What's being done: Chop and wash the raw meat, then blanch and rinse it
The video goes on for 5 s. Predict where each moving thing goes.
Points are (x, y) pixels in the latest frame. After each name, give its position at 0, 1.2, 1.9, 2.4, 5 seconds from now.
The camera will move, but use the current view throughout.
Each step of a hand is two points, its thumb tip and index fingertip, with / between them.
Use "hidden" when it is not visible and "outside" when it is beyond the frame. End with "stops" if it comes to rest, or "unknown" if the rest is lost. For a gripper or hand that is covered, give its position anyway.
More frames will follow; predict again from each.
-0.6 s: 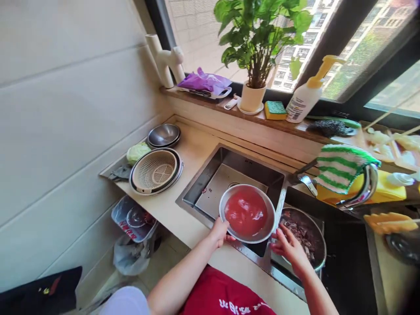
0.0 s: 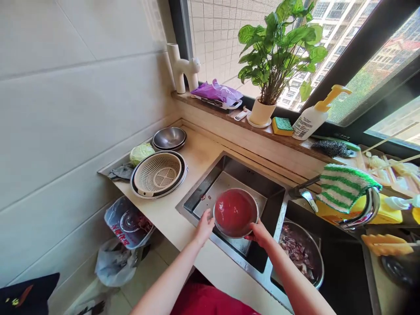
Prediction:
stainless steel bowl: (235, 213) (243, 209) (252, 216) (252, 227) hidden
curved chrome faucet spout: (371, 207) (371, 207) (371, 207) (359, 203) hidden
left hand: (216, 217)/(211, 210) (226, 222)/(226, 218) (250, 233)/(248, 232) (253, 219)/(248, 222) unknown

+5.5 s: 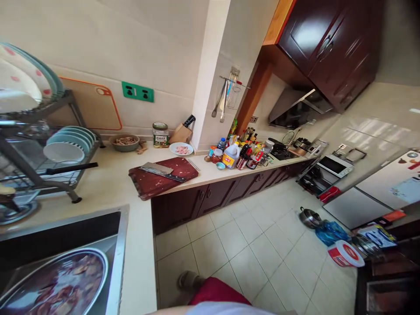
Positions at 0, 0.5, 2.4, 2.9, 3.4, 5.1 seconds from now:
stainless steel bowl: hidden hidden hidden hidden (189, 275) outside
green and white striped dishcloth: hidden hidden (269, 154) (270, 152) (241, 185) outside

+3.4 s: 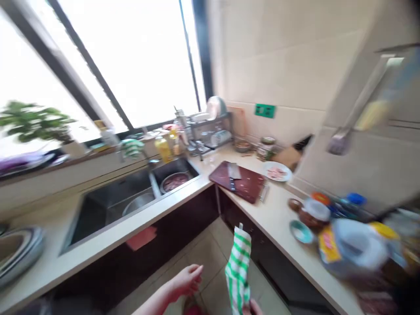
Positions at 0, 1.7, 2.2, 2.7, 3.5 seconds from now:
stainless steel bowl: (138, 205) (119, 195) (126, 188) (120, 176) (120, 178)
green and white striped dishcloth: (239, 270) (114, 201) (151, 166) (128, 172) (120, 178)
left hand: (206, 264)/(204, 272) (118, 213)/(115, 215) (125, 200)/(126, 203) (120, 188)/(112, 191) (120, 192)/(111, 197)
right hand: (246, 292)/(243, 285) (133, 200)/(136, 203) (152, 161)/(157, 163) (134, 174)/(140, 174) (128, 189)/(124, 189)

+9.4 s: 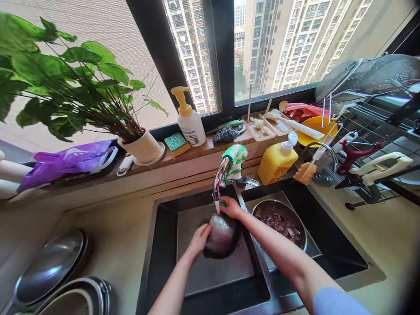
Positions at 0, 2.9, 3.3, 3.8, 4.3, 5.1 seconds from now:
stainless steel bowl: (221, 235) (214, 233) (210, 244) (212, 230) (201, 230) (181, 229)
green and white striped dishcloth: (224, 204) hidden (216, 204) (195, 239) (240, 199) (243, 198)
left hand: (214, 221)/(213, 228) (201, 213)/(203, 205) (197, 256)/(186, 244) (192, 236)/(182, 227) (179, 242)/(176, 219) (139, 290)/(165, 261)

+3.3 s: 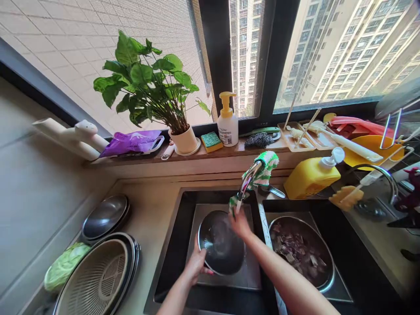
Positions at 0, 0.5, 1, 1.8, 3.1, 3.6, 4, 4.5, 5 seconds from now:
stainless steel bowl: (221, 242) (225, 230) (215, 226) (199, 219) hidden hidden (91, 220) stops
green and white striped dishcloth: (234, 206) (210, 232) (260, 207) (264, 206) (264, 206) (264, 206) (264, 206) (263, 205) (262, 199)
black-handled cleaver: hidden hidden hidden hidden hidden outside outside (228, 246) (242, 214)
left hand: (211, 248)/(201, 234) (210, 228)/(201, 218) (197, 229)/(198, 208) (163, 257)/(186, 241) unknown
right hand: (232, 214)/(230, 207) (218, 251)/(218, 259) (264, 211)/(257, 208) (271, 212)/(277, 196) outside unknown

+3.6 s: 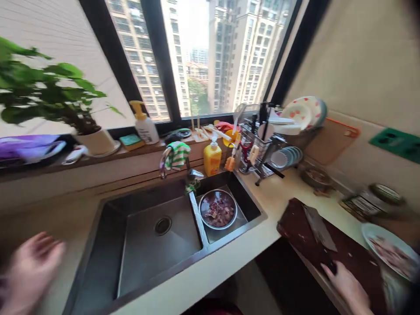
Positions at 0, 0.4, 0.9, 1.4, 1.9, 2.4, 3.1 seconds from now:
green and white striped dishcloth: (191, 186) (191, 186) (189, 186) (191, 184) (183, 195) (173, 198) (177, 195)
black-handled cleaver: (279, 227) (248, 223) (154, 214) (167, 192) (156, 199) (152, 208) (148, 209)

